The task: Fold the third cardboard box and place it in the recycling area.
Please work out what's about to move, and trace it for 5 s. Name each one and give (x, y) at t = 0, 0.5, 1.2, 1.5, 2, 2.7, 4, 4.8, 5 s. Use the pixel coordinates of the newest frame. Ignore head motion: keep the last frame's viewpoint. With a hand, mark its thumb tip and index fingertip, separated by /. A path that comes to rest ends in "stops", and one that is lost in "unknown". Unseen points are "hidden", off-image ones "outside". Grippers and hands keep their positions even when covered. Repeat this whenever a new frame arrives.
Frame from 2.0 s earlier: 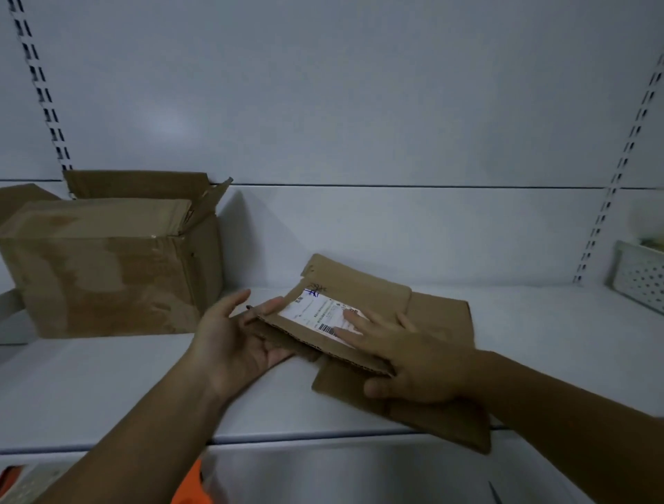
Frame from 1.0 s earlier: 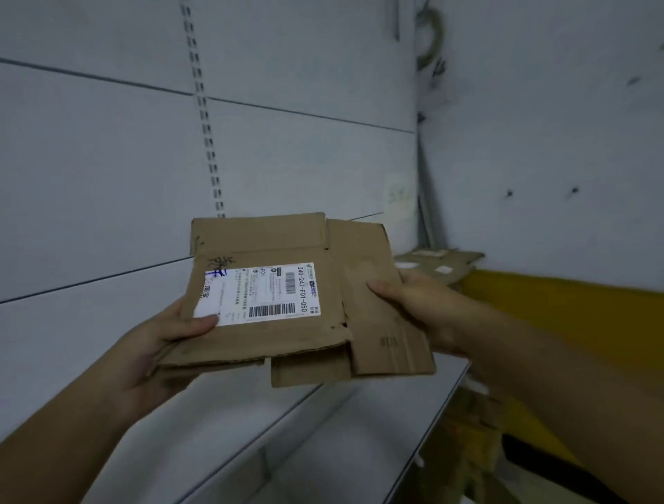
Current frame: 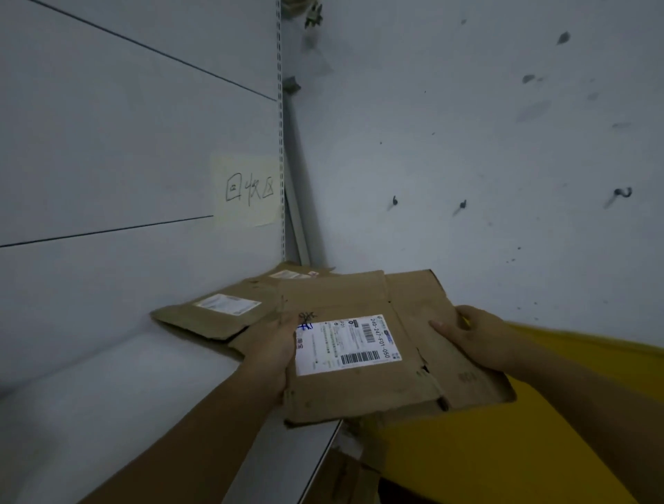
small flattened cardboard box with white shipping label: (379, 346) (378, 282) (268, 289) (260, 297) (260, 294) hidden hidden hidden hidden
left hand: (295, 315)/(310, 332) (326, 266)/(340, 276) (252, 293)/(230, 280) (241, 300)/(219, 289) (251, 297)/(234, 301) unknown
right hand: (429, 316)/(444, 310) (405, 258)/(405, 256) (289, 266)/(285, 265) (275, 282)/(262, 277) (270, 288)/(256, 282) unknown

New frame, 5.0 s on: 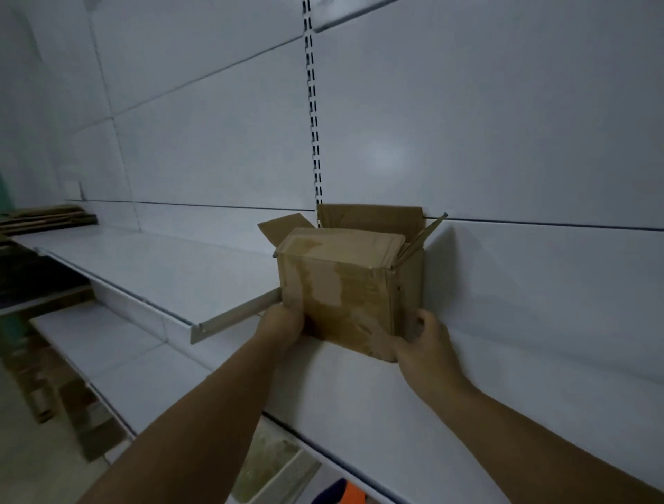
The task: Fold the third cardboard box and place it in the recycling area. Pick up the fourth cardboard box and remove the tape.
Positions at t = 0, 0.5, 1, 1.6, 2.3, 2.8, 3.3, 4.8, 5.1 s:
larger brown cardboard box with torn patches: (351, 285) (386, 257) (344, 240) (416, 371) (402, 375) (400, 367) (388, 368) (392, 366) (394, 364)
strip of clear packing tape: hidden hidden (318, 258) (423, 294) (396, 294) (385, 287) (370, 287) stops
left hand: (294, 299)/(301, 323) (311, 309)/(305, 272) (295, 168)/(300, 139) (421, 259)/(422, 260) (414, 260)/(413, 252) (393, 243)/(405, 252) (366, 373)/(362, 305) (387, 391)/(392, 307) (393, 361)/(390, 303)
right hand: (375, 327)/(405, 308) (417, 312)/(421, 293) (412, 236)/(397, 315) (412, 369)/(425, 290) (385, 338)/(386, 315) (412, 361)/(381, 292) (413, 373)/(371, 296) (404, 380)/(375, 293) (404, 378)/(375, 293)

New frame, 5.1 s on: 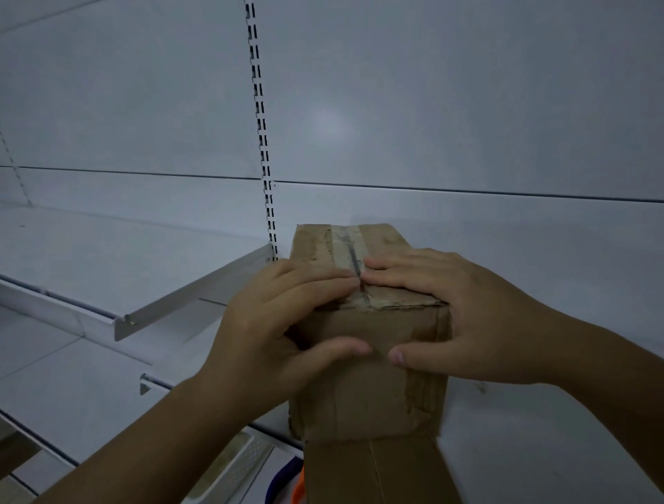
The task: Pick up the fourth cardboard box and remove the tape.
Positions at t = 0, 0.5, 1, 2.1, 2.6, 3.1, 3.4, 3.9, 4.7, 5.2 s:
larger brown cardboard box with torn patches: (368, 343) (366, 343) (365, 343) (360, 340) (352, 334) (357, 322) (362, 328) (436, 351) (425, 381) (416, 369)
strip of clear packing tape: (350, 257) (350, 257) (355, 265) (362, 257) (362, 254) (367, 247) (386, 249) (427, 252) (338, 280) (312, 295)
left hand: (373, 341)/(365, 277) (363, 330)/(365, 316) (359, 295)/(354, 301) (358, 227)/(355, 241) (351, 218)/(351, 229) (318, 229)/(356, 234) (365, 220)/(368, 243) (409, 240)/(370, 260) (347, 296)/(313, 270) (295, 308)/(273, 312)
right hand: (384, 358)/(346, 267) (383, 358)/(358, 261) (381, 363)/(377, 286) (382, 348)/(365, 287) (372, 319)/(374, 270) (406, 325)/(393, 267) (377, 289)/(389, 234) (526, 365)/(480, 261) (421, 276)/(408, 260) (416, 266)/(417, 255)

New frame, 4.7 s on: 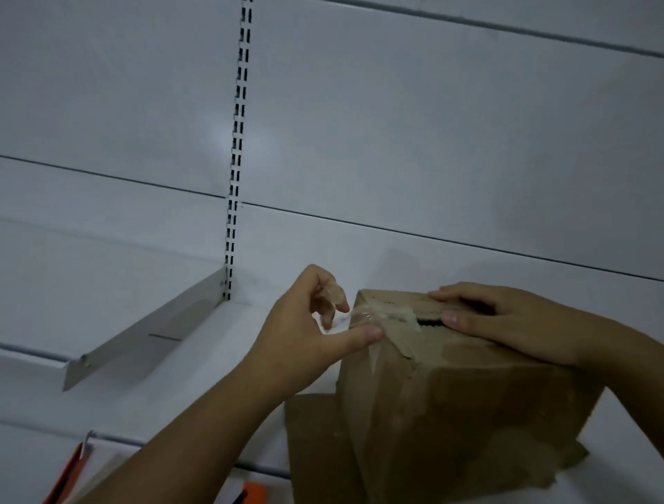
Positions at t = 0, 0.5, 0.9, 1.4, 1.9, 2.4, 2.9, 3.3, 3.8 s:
larger brown cardboard box with torn patches: (456, 400) (431, 390) (429, 392) (431, 383) (452, 384) (466, 393) stops
strip of clear packing tape: (376, 315) (335, 327) (335, 333) (319, 301) (279, 225) (596, 242) outside outside outside
left hand: (380, 329)/(342, 304) (305, 339)/(283, 344) (315, 350)/(282, 374) (306, 306)/(312, 299) (268, 249)/(266, 245) (549, 238)/(572, 259) outside outside outside
right hand: (445, 312)/(418, 296) (430, 303)/(413, 291) (428, 301)/(415, 293) (427, 292)/(420, 285) (426, 295)/(423, 287) outside/(584, 215) outside outside outside

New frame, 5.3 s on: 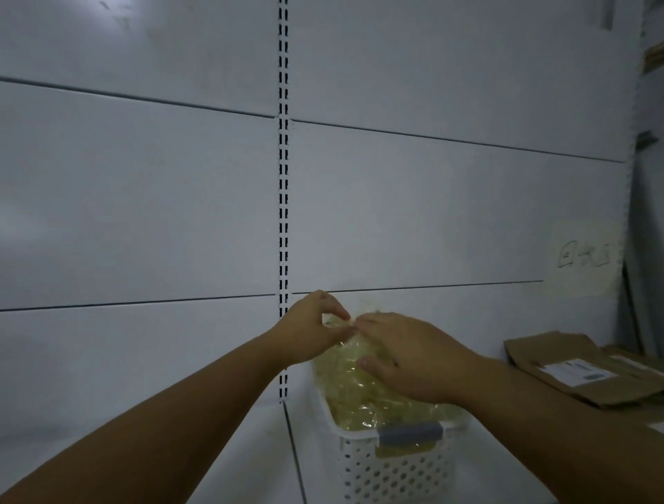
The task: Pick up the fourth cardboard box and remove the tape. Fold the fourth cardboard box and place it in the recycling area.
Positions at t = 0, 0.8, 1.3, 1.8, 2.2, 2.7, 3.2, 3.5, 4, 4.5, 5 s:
left hand: (358, 325)/(353, 317) (285, 293)/(280, 293) (331, 316)/(312, 302) (291, 282)/(279, 295) (70, 292)/(59, 280) outside outside outside outside outside outside
right hand: (352, 354)/(342, 314) (342, 373)/(341, 316) (365, 339)/(378, 271) (335, 288)/(337, 259) (85, 390)/(93, 329) outside outside outside outside outside outside

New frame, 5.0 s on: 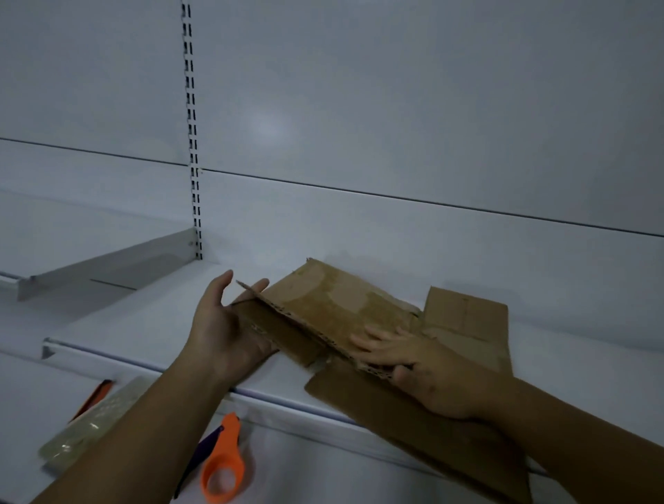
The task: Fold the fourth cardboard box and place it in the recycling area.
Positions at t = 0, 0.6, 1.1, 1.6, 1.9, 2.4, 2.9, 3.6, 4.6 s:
larger brown cardboard box with torn patches: (389, 358) (488, 389) (495, 391) outside hidden hidden hidden outside outside
left hand: (242, 270)/(281, 283) (400, 328)/(384, 330) (397, 317)/(393, 312) outside unknown
right hand: (393, 360)/(342, 344) (539, 355)/(599, 355) (618, 371)/(627, 343) unknown

